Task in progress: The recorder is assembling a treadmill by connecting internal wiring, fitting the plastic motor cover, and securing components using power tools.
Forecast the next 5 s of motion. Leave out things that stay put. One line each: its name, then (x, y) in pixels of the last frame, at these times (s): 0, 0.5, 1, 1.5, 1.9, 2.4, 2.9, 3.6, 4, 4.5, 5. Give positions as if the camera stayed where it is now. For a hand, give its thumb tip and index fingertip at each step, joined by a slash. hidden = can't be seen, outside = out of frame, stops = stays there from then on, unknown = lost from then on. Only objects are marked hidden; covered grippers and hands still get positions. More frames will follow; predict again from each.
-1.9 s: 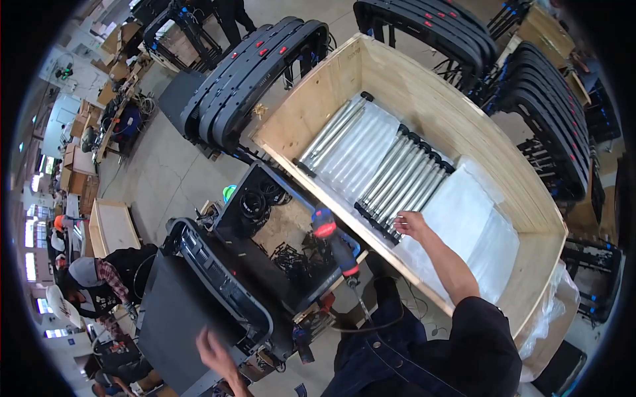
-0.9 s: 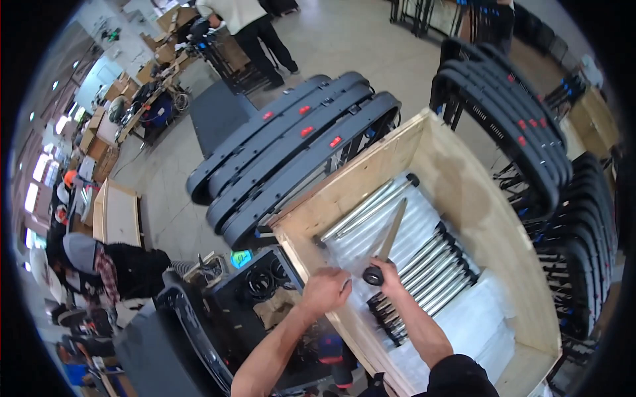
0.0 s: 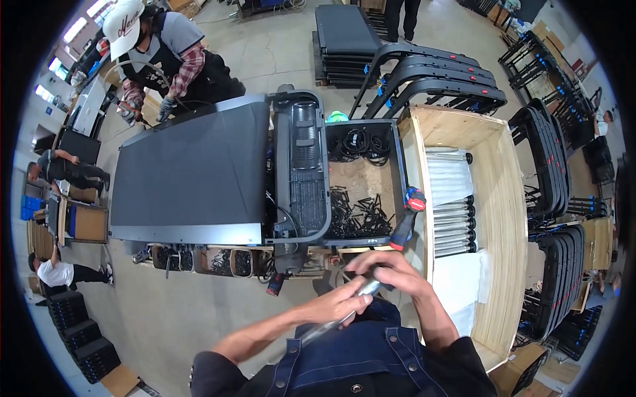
steel roller with black pulley: (343, 311) (310, 225) (334, 228) (303, 266) (266, 267) (273, 121) (279, 117) (274, 86) (242, 89) (225, 229) (251, 228)
black looped drive belt: hidden (359, 147) (342, 205) (329, 249) (315, 225) (351, 132) (353, 119) (339, 77) hidden hidden hidden
left hand: (371, 303)/(368, 302) (314, 242)/(324, 240) (338, 232)/(331, 218) (315, 256)/(306, 237) (312, 223)/(303, 208) (271, 149)/(258, 142) (257, 151)/(241, 140) (258, 123)/(247, 108) (240, 102)/(227, 91) (249, 252)/(245, 251) (269, 251)/(267, 252)
right hand: (378, 275)/(360, 272) (354, 144)/(359, 145) (356, 198)/(349, 201) (329, 261)/(336, 254) (312, 251)/(307, 200) (342, 106)/(347, 119) (344, 102)/(348, 112) (328, 62)/(335, 74) (242, 79)/(257, 78) (222, 93)/(234, 98) (266, 83)/(281, 91)

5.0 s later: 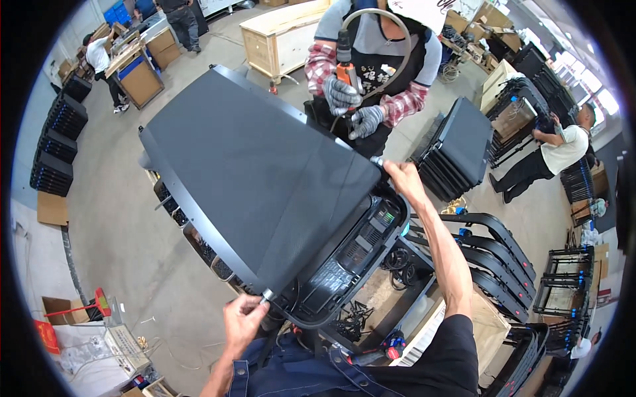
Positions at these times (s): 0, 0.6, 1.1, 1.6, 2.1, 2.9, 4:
steel roller with black pulley: (268, 295) (280, 301) hidden hidden hidden hidden hidden
small black bolt: hidden hidden hidden hidden hidden (268, 320) (294, 309)
left hand: (265, 305)/(262, 303) (279, 309)/(274, 306) (279, 302)/(270, 294) (284, 296)/(280, 290) (276, 289)/(271, 286) (261, 319)/(265, 315) (280, 293)/(292, 295)
right hand: (386, 163)/(390, 180) (391, 180)/(391, 191) (400, 183)/(401, 187) (333, 316)/(340, 318) (344, 314)/(348, 315) (270, 328)/(268, 324) (302, 316)/(304, 315)

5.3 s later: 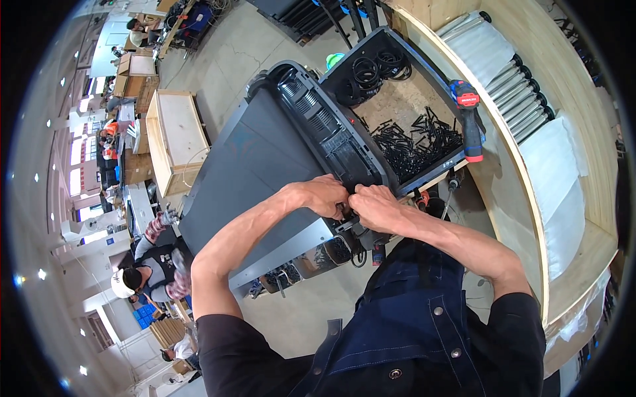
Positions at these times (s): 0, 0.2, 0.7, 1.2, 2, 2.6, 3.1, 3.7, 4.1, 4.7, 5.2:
blue and red cordless drill with long bit: (468, 117) (468, 117) (469, 107) (494, 158) (454, 192) (445, 176) (434, 168) (433, 167) (462, 140) (463, 112) (469, 117)
left hand: (338, 220)/(339, 213) (341, 215)/(341, 210) (345, 219)/(345, 213) (344, 221)/(346, 216) (344, 221)/(344, 216) (342, 220)/(353, 205) (345, 217)/(355, 202) (296, 224)/(280, 214) (296, 234)/(281, 223) (292, 230)/(279, 222) (291, 230)/(281, 218)
right hand: (364, 212)/(361, 209) (364, 217)/(360, 209) (463, 119)/(481, 110) (476, 170)/(483, 153) (453, 218)/(450, 204) (448, 203)/(445, 193) (441, 197)/(436, 185) (443, 195)/(437, 182) (464, 166)/(456, 145) (455, 130)/(470, 118) (405, 246)/(407, 232)

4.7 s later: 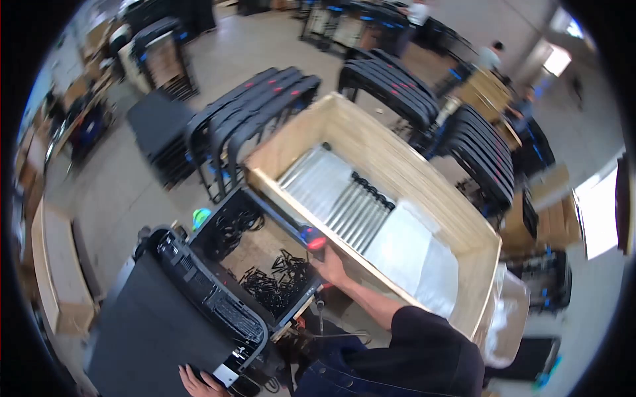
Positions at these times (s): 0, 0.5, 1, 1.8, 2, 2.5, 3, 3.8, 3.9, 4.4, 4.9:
left hand: (202, 369)/(187, 364) (200, 370)/(187, 361) (163, 392)/(152, 384) outside/(158, 391) outside/(158, 392) outside/(158, 392) outside outside outside outside unknown
right hand: (311, 259)/(321, 245) (301, 358)/(298, 348) (232, 366)/(232, 361) (236, 356)/(235, 356) (238, 350)/(237, 351) (232, 339)/(232, 342) (221, 385)/(224, 387) outside outside outside (228, 362)/(230, 366)

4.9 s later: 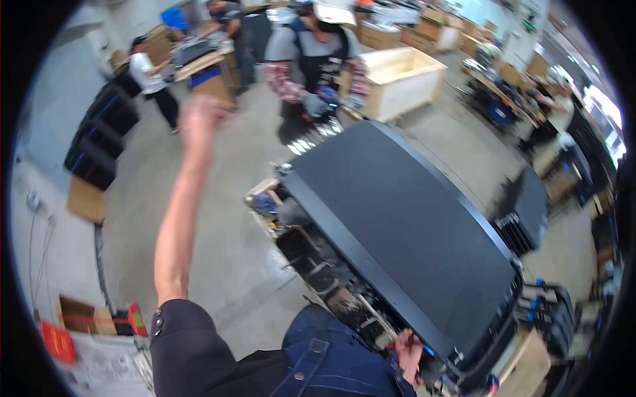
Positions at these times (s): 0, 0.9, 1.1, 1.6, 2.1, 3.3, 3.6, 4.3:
left hand: (214, 102)/(224, 108) (369, 252)/(373, 236) (367, 251)/(371, 236) unknown
right hand: (416, 333)/(412, 335) (416, 327)/(418, 327) stops

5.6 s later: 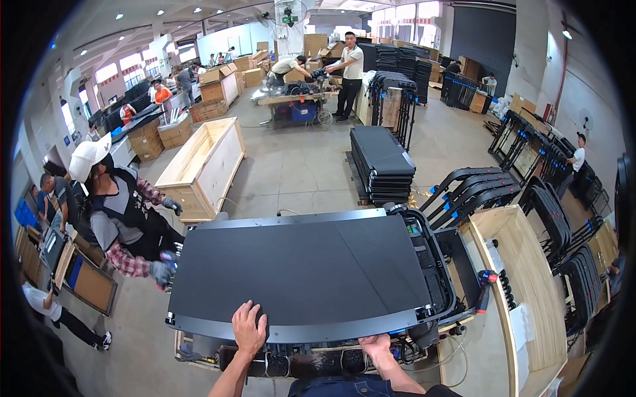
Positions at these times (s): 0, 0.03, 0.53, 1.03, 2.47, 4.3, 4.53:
compact blue and red cordless driver: hidden hidden hidden (390, 361) (390, 361) (387, 356) (407, 369)
black treadmill deck: (308, 276) (308, 276) (308, 276) (305, 272) (336, 261) (317, 293) (317, 293)
left hand: (264, 318)/(257, 307) (264, 318)/(257, 308) (275, 349)/(270, 327) (270, 346)/(274, 325) (275, 195)/(260, 198) (350, 365)/(349, 360) (353, 370)/(352, 367)
right hand: (378, 324)/(375, 321) (378, 324)/(374, 321) (374, 325)/(365, 321) (342, 330)/(336, 330) (365, 314)/(361, 309) (380, 366)/(398, 351) (413, 377)/(408, 363)

